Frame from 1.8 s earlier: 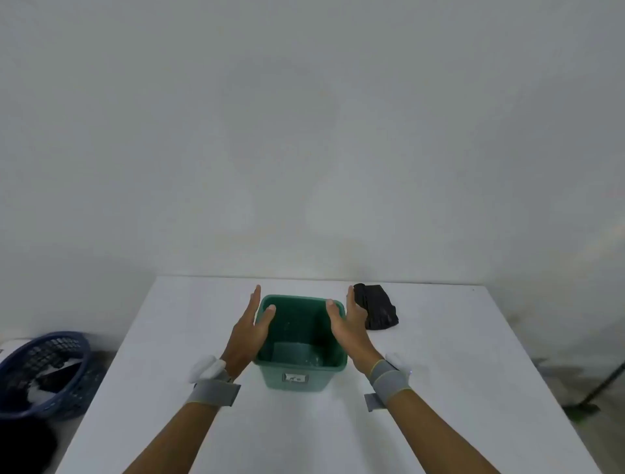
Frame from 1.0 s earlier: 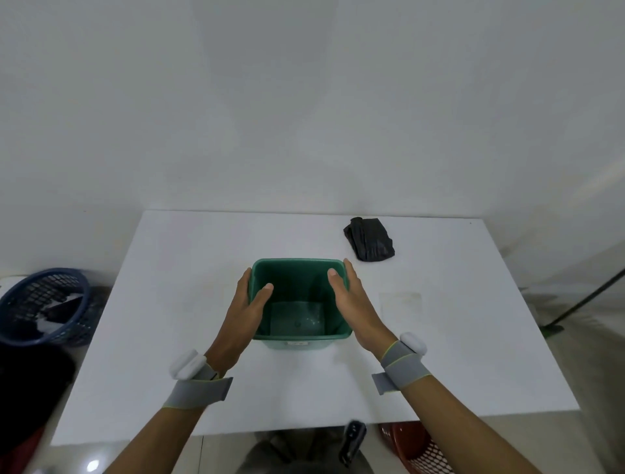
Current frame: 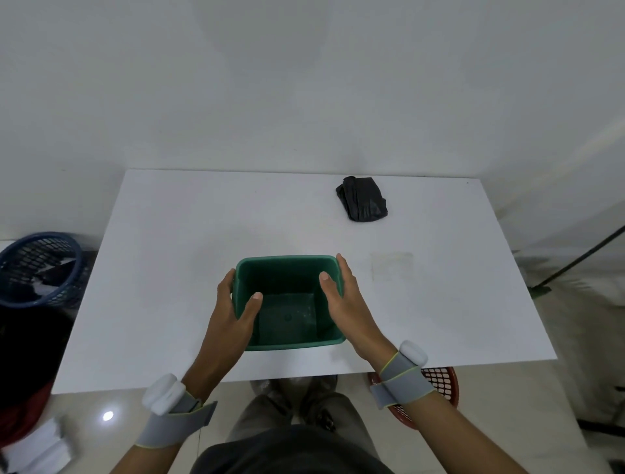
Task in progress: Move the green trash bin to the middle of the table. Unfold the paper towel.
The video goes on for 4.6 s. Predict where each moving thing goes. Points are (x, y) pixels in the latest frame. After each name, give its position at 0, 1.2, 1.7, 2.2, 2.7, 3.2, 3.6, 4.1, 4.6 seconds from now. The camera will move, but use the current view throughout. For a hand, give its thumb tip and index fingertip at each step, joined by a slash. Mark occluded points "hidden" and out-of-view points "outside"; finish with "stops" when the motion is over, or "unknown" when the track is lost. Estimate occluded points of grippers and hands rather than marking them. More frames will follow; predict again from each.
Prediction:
white paper towel: (393, 267) (393, 267) (393, 267) (397, 261) (402, 239) (420, 197) (376, 179) (311, 176) (293, 176)
left hand: (258, 293)/(239, 269) (428, 202)/(420, 191) (390, 259)/(383, 258) (382, 261)/(380, 261) (395, 240)/(386, 225) (410, 185)/(406, 191) (373, 157)/(368, 167) (290, 148)/(293, 157) (274, 169)/(279, 160)
right hand: (323, 271)/(339, 252) (428, 237)/(425, 224) (411, 253)/(408, 246) (412, 255)/(412, 253) (411, 237)/(413, 239) (426, 177)/(424, 178) (388, 148)/(382, 159) (323, 164)/(321, 154) (309, 174)/(306, 165)

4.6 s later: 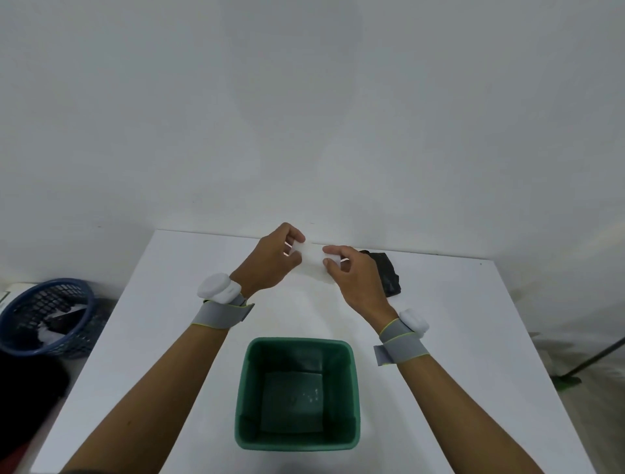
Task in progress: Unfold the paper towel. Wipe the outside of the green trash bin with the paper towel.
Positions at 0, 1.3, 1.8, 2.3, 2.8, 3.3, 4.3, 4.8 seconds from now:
green trash bin: (297, 394) (297, 394) (297, 394) (297, 394) (297, 394) (294, 390) (292, 405) outside
white paper towel: (312, 261) (315, 265) (318, 274) (317, 281) (345, 306) (316, 330) (317, 304) (321, 309)
left hand: (295, 252)/(300, 244) (301, 260)/(300, 247) (317, 278)/(320, 269) (309, 288)/(316, 274) (281, 323)/(287, 312) (287, 328)/(275, 348) (260, 324)/(277, 308) (274, 437)/(252, 346)
right hand: (327, 260)/(325, 250) (326, 267)/(329, 269) (322, 266)/(319, 275) (319, 261)/(315, 270) (351, 305)/(348, 300) (319, 342)/(314, 321) (319, 319)/(314, 306) (323, 325)/(318, 318)

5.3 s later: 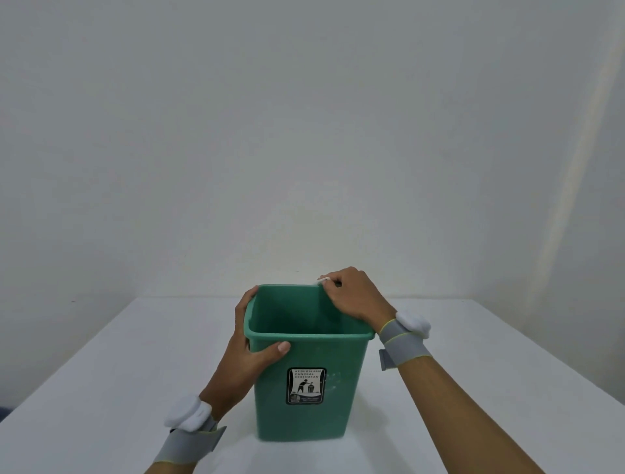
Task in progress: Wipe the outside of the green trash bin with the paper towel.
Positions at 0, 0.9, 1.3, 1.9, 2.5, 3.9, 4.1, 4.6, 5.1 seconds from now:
green trash bin: (306, 362) (314, 371) (309, 365) (306, 368) (305, 365) (308, 370) (310, 371) (312, 363) (312, 364)
white paper towel: (323, 281) (330, 286) (333, 288) (245, 294) (314, 286) (247, 292) (244, 304) (245, 344) (247, 344)
left hand: (293, 340)/(261, 290) (306, 360)/(274, 311) (300, 356)/(276, 312) (301, 356)/(275, 311) (301, 356)/(275, 311) (302, 355)/(277, 312) (302, 355)/(276, 313) (276, 356)/(278, 361) (274, 362)/(277, 353)
right hand: (328, 280)/(319, 291) (335, 286)/(331, 297) (341, 287)/(347, 299) (255, 294)/(247, 295) (319, 284)/(324, 299) (257, 291)/(251, 298) (255, 300)/(252, 309) (259, 350)/(245, 335) (259, 352)/(248, 332)

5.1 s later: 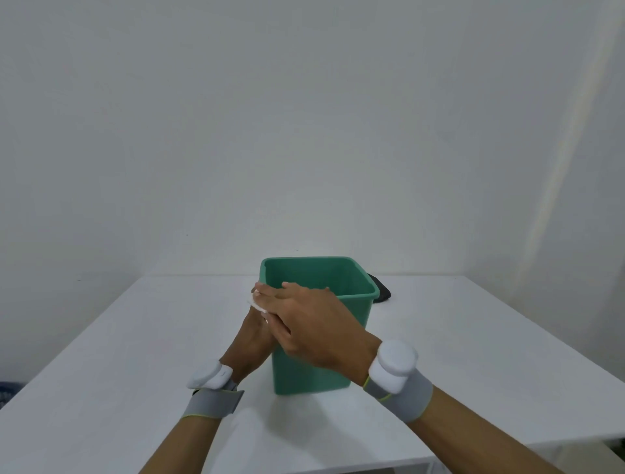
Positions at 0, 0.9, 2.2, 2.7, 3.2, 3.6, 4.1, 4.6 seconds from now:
white paper towel: (258, 305) (355, 296) (344, 299) (363, 292) (349, 277) (340, 264) (356, 276) (364, 287)
left hand: (279, 326)/(283, 318) (308, 319)/(280, 280) stops
right hand: (269, 311)/(257, 295) (373, 303)/(361, 286) (363, 310)/(349, 286) (378, 298)/(362, 280) (359, 271)/(362, 287) (351, 258)/(342, 271) (371, 275)/(356, 281) (375, 283)/(356, 282)

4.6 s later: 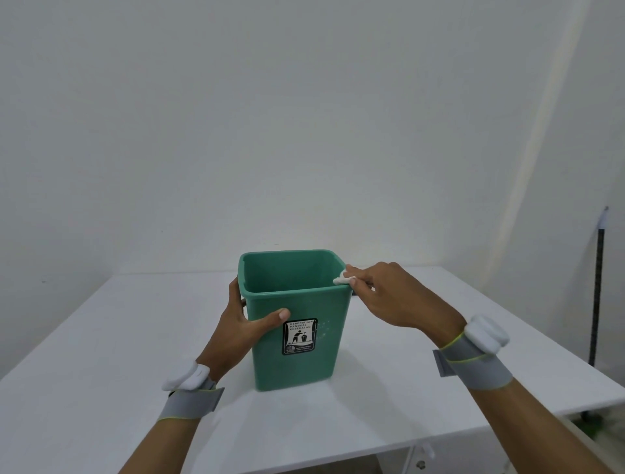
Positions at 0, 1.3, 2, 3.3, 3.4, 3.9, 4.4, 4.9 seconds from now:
green trash bin: (295, 320) (302, 324) (304, 324) (304, 324) (304, 323) (303, 321) stops
white paper towel: (344, 280) (326, 255) (343, 276) (295, 286) (314, 285) (333, 285) (268, 317) (309, 303)
left hand: (286, 311)/(257, 272) (267, 272)/(255, 251) (266, 256)/(260, 264) (270, 255)/(263, 266) (270, 255)/(263, 266) (270, 253)/(258, 267) stops
right hand: (354, 276)/(336, 275) (338, 250)/(328, 258) (346, 298)/(350, 267) (309, 310)/(305, 279) (323, 310)/(321, 279) (332, 309)/(337, 278) (275, 331)/(272, 300) (318, 329)/(316, 298)

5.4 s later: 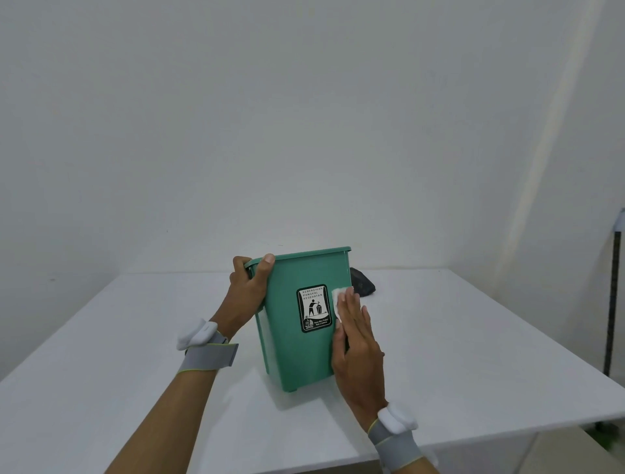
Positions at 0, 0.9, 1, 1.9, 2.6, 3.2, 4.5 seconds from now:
green trash bin: (304, 319) (307, 313) (307, 313) (297, 307) (288, 307) (292, 306) (287, 308)
white paper towel: (340, 301) (274, 343) (296, 338) (292, 342) (344, 315) (294, 355) (340, 300)
left hand: (271, 252)/(258, 268) (274, 253)/(258, 268) (274, 252)/(258, 269) (264, 255)/(245, 277) (255, 256)/(235, 281) (255, 256)/(234, 280) (252, 258)/(232, 287)
right hand: (342, 324)/(346, 295) (289, 368)/(284, 335) (306, 363)/(302, 331) (303, 370)/(297, 334) (350, 331)/(349, 306) (307, 383)/(298, 349) (347, 308)/(346, 294)

